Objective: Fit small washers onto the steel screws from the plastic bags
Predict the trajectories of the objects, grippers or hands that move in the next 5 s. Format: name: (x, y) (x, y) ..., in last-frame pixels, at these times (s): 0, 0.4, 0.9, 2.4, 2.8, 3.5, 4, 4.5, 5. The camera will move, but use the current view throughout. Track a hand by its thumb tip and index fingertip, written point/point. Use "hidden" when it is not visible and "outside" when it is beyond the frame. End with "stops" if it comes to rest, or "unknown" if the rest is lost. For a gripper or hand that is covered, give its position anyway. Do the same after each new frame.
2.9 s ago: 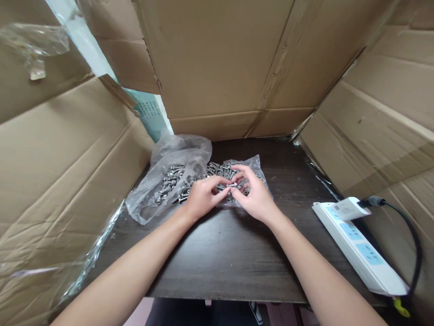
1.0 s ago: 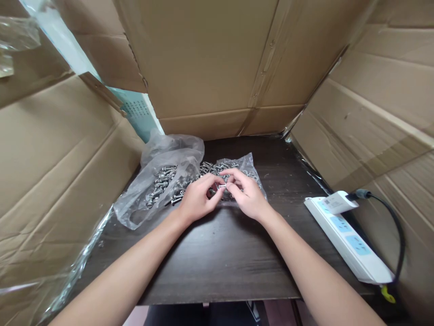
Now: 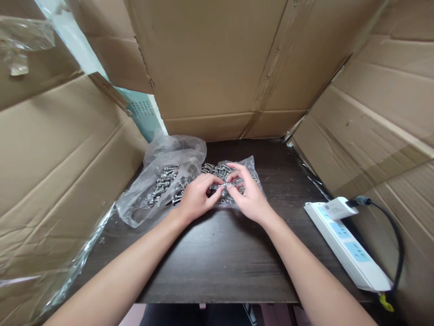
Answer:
right hand: (228, 185)/(226, 166) (225, 188)/(224, 170) (228, 180)/(224, 176) (228, 190)/(223, 176) (226, 184)/(221, 177) (225, 185)/(223, 176) (230, 180)/(225, 172) stops

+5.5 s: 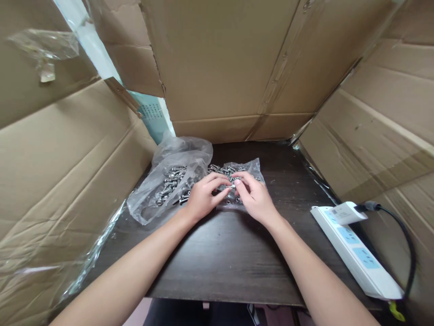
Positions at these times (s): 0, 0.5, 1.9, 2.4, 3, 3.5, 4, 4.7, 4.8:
right hand: (236, 181)/(230, 179) (233, 186)/(232, 173) (233, 185)/(230, 176) (231, 188)/(230, 176) (230, 191)/(227, 180) (233, 192)/(226, 186) (235, 184)/(230, 185) (233, 191)/(227, 177) (232, 193)/(226, 179)

